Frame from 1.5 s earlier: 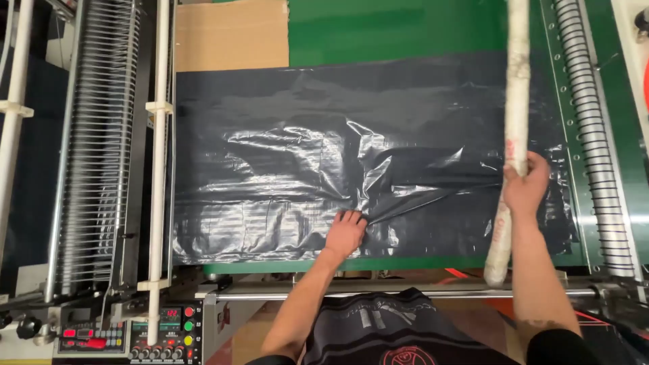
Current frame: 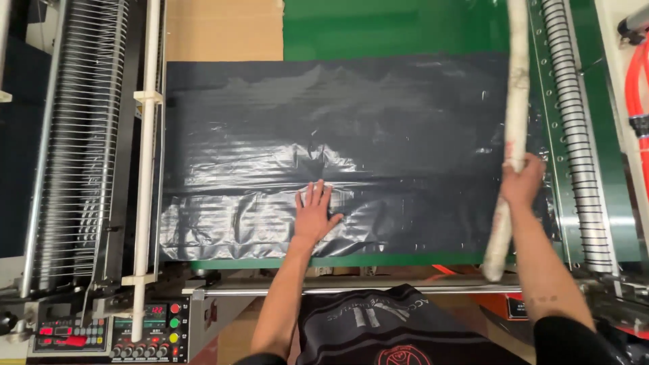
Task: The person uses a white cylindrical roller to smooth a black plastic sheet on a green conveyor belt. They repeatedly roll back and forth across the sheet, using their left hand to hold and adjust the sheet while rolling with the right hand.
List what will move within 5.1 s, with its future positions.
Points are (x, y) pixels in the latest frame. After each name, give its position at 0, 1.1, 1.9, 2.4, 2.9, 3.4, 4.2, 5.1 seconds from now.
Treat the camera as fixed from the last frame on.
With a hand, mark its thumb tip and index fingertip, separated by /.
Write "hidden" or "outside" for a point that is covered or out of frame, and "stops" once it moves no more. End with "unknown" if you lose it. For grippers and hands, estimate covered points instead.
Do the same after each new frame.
white cylindrical roller with red writing: (517, 122) (306, 138) (460, 111) (282, 133) (414, 121) (396, 136) (317, 137) (370, 135)
black plastic sheet: (355, 160) (354, 154) (362, 149) (361, 153) (366, 155) (436, 150) (505, 149) hidden
left hand: (343, 213)/(329, 186) (244, 219)/(239, 211) (418, 208)/(413, 177) (249, 251)/(249, 244) (335, 211)/(325, 184) (326, 213)/(312, 190) (281, 228)/(266, 208) (259, 217)/(252, 206)
right hand: (507, 164)/(524, 155) (319, 178)/(328, 161) (457, 164)/(475, 147) (298, 189)/(304, 159) (411, 166)/(426, 148) (389, 179)/(404, 164) (326, 173)/(334, 152) (366, 164)/(379, 154)

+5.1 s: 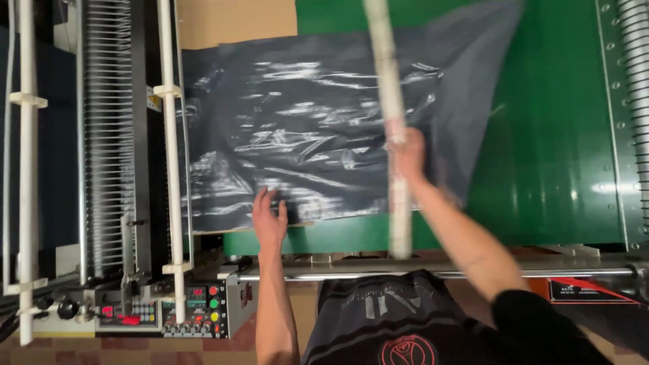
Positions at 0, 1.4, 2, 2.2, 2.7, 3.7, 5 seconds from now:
white cylindrical roller with red writing: (392, 112) (324, 103) (184, 142) (198, 141) (555, 88) (270, 126) (501, 76)
black plastic sheet: (335, 130) (376, 121) (387, 119) (387, 119) (380, 127) stops
left hand: (282, 203)/(274, 192) (316, 215)/(307, 200) (199, 217)/(184, 208) (215, 202)/(205, 193) (307, 154)/(280, 141) (239, 221)/(235, 211) (446, 203)/(451, 180)
right hand: (389, 143)/(403, 131) (338, 145)/(344, 118) (217, 208)/(227, 172) (232, 200)/(236, 168) (539, 130)/(559, 116) (281, 180)/(281, 153) (496, 137)/(515, 112)

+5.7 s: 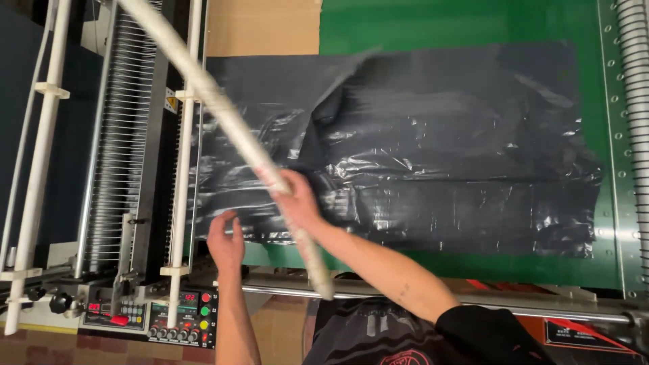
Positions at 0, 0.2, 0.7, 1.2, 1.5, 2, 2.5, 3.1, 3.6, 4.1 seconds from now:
white cylindrical roller with red writing: (238, 134) (393, 127) (568, 124) (425, 114) (279, 143) (501, 147) (542, 119) (329, 142) (427, 135) (583, 119)
black plastic sheet: (375, 150) (371, 147) (399, 143) (399, 140) (401, 142) (387, 144) (393, 145) (393, 144) (372, 151) (373, 144)
left hand: (235, 220)/(235, 214) (265, 211)/(264, 206) (387, 172)/(370, 147) (385, 202)/(381, 180) (254, 217)/(251, 209) (284, 208)/(280, 199) (437, 185)/(433, 162) (270, 225)/(271, 218) (278, 220)/(278, 215) (372, 170)/(352, 149)
right hand: (272, 195)/(279, 172) (394, 165)/(409, 152) (566, 174)/(585, 154) (425, 170)/(429, 145) (283, 185)/(284, 163) (491, 180)/(492, 173) (529, 174)/(547, 159) (327, 178)/(326, 157) (424, 177)/(426, 169) (575, 168)/(596, 158)

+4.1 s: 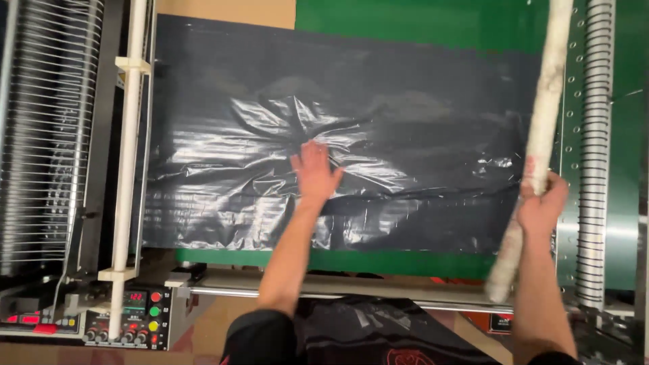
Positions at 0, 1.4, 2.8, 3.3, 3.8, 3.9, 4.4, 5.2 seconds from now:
white cylindrical roller with red writing: (540, 137) (547, 149) (304, 124) (537, 171) (471, 143) (453, 142) (254, 176) (457, 142)
black plastic sheet: (345, 142) (357, 149) (349, 156) (352, 155) (368, 156) (370, 161) (342, 177) (363, 158)
left hand: (343, 168)/(323, 145) (268, 193)/(247, 177) (220, 209)/(218, 202) (314, 174)/(288, 153) (378, 216)/(380, 207) (339, 220)/(341, 211) (235, 232)/(225, 223) (343, 226)/(356, 217)
right hand: (528, 182)/(546, 174) (532, 173)/(545, 169) (305, 168)/(316, 154) (519, 199)/(537, 195) (460, 182)/(470, 171) (443, 180)/(452, 169) (255, 203)/(263, 181) (454, 187)/(469, 175)

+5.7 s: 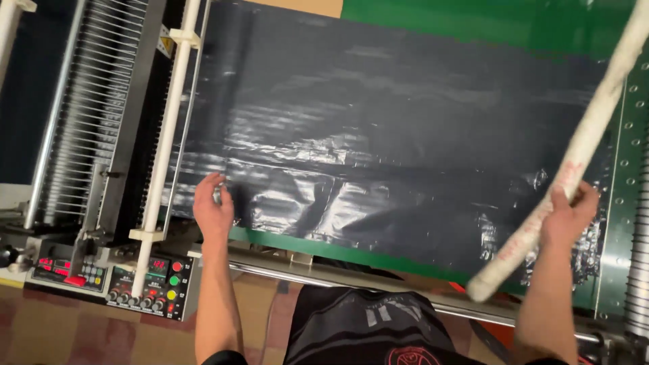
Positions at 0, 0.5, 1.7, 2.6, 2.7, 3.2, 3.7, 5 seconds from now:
white cylindrical roller with red writing: (583, 147) (227, 106) (538, 136) (526, 145) (522, 144) (464, 125) (329, 125) (555, 104)
black plastic sheet: (390, 142) (383, 144) (402, 143) (457, 149) (477, 150) (534, 166) (534, 166) hidden
left hand: (221, 189)/(224, 179) (342, 170)/(331, 149) (325, 196)/(301, 167) (342, 221)/(334, 200) (336, 217)/(329, 199) (308, 212)/(302, 199) (237, 213)/(229, 204) (411, 210)/(415, 179)
right hand: (556, 192)/(574, 182) (317, 212)/(323, 179) (520, 182)/(540, 171) (506, 192)/(528, 179) (502, 191)/(523, 179) (454, 165)/(469, 150) (329, 154)/(335, 132) (531, 165)/(550, 156)

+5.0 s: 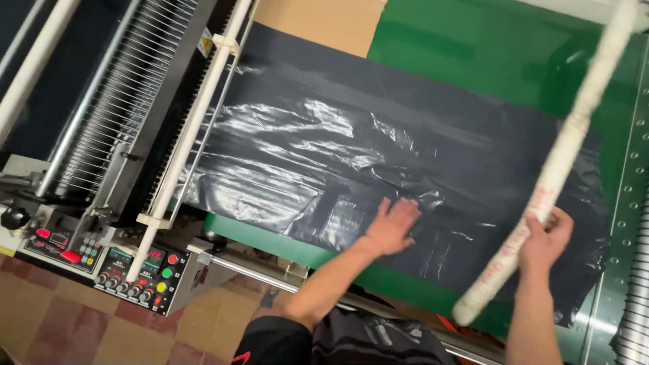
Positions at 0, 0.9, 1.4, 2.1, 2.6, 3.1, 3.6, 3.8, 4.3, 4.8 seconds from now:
white cylindrical roller with red writing: (560, 162) (344, 152) (278, 177) (574, 217) (521, 149) (297, 152) (447, 170) (575, 227) (558, 188) (369, 144)
black plastic sheet: (401, 172) (394, 196) (394, 196) (388, 179) (390, 181) (402, 181) (405, 174) (413, 174) stops
left hand: (411, 241)/(419, 211) (252, 239)/(252, 230) (233, 237)/(233, 232) (294, 220)/(295, 213) (344, 224)/(345, 213) (229, 206)/(226, 198) (290, 191)/(285, 178) (335, 189)/(320, 165) (438, 240)/(447, 222) (262, 216)/(264, 210)
right hand: (532, 216)/(550, 210) (341, 198)/(345, 169) (274, 209)/(282, 174) (563, 228)/(579, 232) (488, 201)/(506, 187) (289, 193)/(297, 162) (441, 197)/(450, 188) (559, 249)/(569, 241) (521, 246)/(551, 232) (345, 193)/(360, 163)

